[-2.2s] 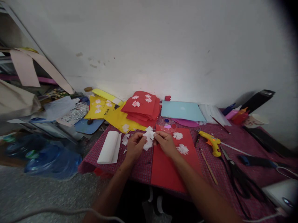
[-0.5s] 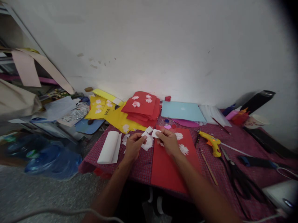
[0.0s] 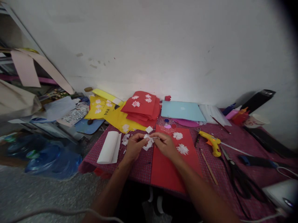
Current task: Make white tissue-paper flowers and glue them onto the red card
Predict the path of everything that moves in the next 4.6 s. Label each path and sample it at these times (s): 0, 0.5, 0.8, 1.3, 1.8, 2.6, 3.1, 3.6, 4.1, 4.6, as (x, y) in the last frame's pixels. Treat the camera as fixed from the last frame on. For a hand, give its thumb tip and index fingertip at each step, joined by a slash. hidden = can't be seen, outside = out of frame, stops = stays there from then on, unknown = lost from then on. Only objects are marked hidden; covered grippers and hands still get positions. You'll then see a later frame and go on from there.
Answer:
right hand: (154, 138)/(150, 138) (152, 139)/(152, 141) (152, 139)/(152, 140) (150, 140)/(152, 140) (152, 141)/(153, 143) stops

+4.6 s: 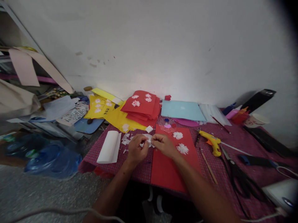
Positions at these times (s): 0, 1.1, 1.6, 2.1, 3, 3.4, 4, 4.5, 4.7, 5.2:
small stack of white tissue squares: (149, 138) (149, 138) (150, 138) (151, 136) (152, 135) (155, 134) (156, 132) (155, 134) stops
left hand: (146, 141)/(148, 141) (147, 140)/(147, 141) (144, 137)/(144, 137) (142, 135)/(142, 136) (141, 134)/(141, 136) (138, 133)/(139, 135) (146, 142)/(149, 135) (149, 138)/(152, 135) (149, 137)/(151, 135) (148, 136)/(150, 136)
right hand: (152, 142)/(153, 145) (151, 138)/(153, 143) (153, 135)/(154, 141) (154, 134)/(156, 140) (156, 134)/(157, 139) (158, 132)/(159, 138) (159, 130)/(160, 136) (156, 132)/(157, 138) (156, 131)/(155, 137) (155, 134)/(156, 140)

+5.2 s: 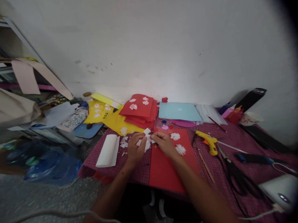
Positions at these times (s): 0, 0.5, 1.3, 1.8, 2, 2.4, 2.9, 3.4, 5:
small stack of white tissue squares: (151, 138) (151, 139) (151, 138) (150, 140) (150, 140) (150, 141) (148, 142) stops
right hand: (151, 136)/(153, 141) (150, 136)/(150, 143) (150, 136)/(150, 142) (150, 138)/(150, 143) (149, 140)/(151, 143) (150, 140)/(151, 142) (148, 142)/(150, 145) (148, 142)/(150, 146) (149, 143)/(152, 149)

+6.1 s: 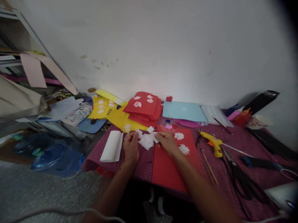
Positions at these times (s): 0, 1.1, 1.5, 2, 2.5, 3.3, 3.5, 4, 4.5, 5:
small stack of white tissue squares: (156, 138) (155, 139) (154, 142) (152, 141) stops
right hand: (155, 134)/(156, 142) (155, 135)/(154, 135) (151, 140)/(153, 143) (153, 140)/(154, 142) (153, 140)/(154, 143) (151, 140)/(152, 142) (150, 140)/(152, 144) stops

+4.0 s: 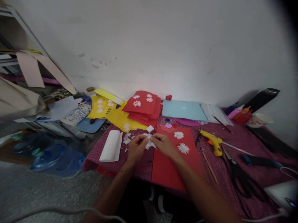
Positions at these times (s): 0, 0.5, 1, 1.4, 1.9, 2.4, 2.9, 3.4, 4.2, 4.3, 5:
small stack of white tissue squares: (150, 141) (150, 142) (150, 141) (151, 141) (153, 140) (154, 141) (154, 138) (155, 131) (153, 136) (153, 137) (151, 136)
thin white tissue square: hidden hidden hidden (147, 138) (145, 137) (144, 136) (141, 134) (149, 139) (145, 139) (145, 139) hidden
left hand: (148, 139)/(147, 138) (147, 139)/(148, 140) (146, 138)/(146, 138) (144, 137)/(143, 136) (141, 135)/(140, 133) (141, 135)/(140, 133) (138, 134)/(137, 132) (147, 138)/(149, 136) (141, 143)/(144, 133) (141, 142)/(143, 133) (147, 143)/(148, 137)
right hand: (151, 138)/(153, 143) (150, 139)/(153, 144) (151, 139)/(154, 144) (151, 138)/(155, 144) (152, 136)/(154, 143) (152, 136)/(154, 142) (154, 134)/(156, 141) (158, 131)/(160, 137) (153, 134)/(155, 140) (152, 135)/(153, 141) (153, 137)/(152, 132)

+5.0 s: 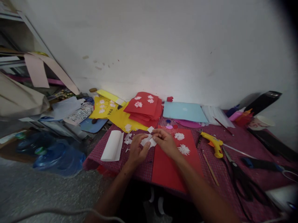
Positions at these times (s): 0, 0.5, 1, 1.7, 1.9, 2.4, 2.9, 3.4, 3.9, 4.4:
left hand: (148, 143)/(149, 137) (147, 140)/(149, 140) (147, 139)/(148, 142) (148, 140)/(149, 141) (147, 140)/(149, 141) (147, 140)/(148, 143) (148, 139)/(147, 145) (148, 140)/(149, 143) (148, 140)/(149, 144) (147, 140)/(149, 141)
right hand: (154, 137)/(152, 132) (153, 137)/(152, 132) (151, 138)/(152, 143) stops

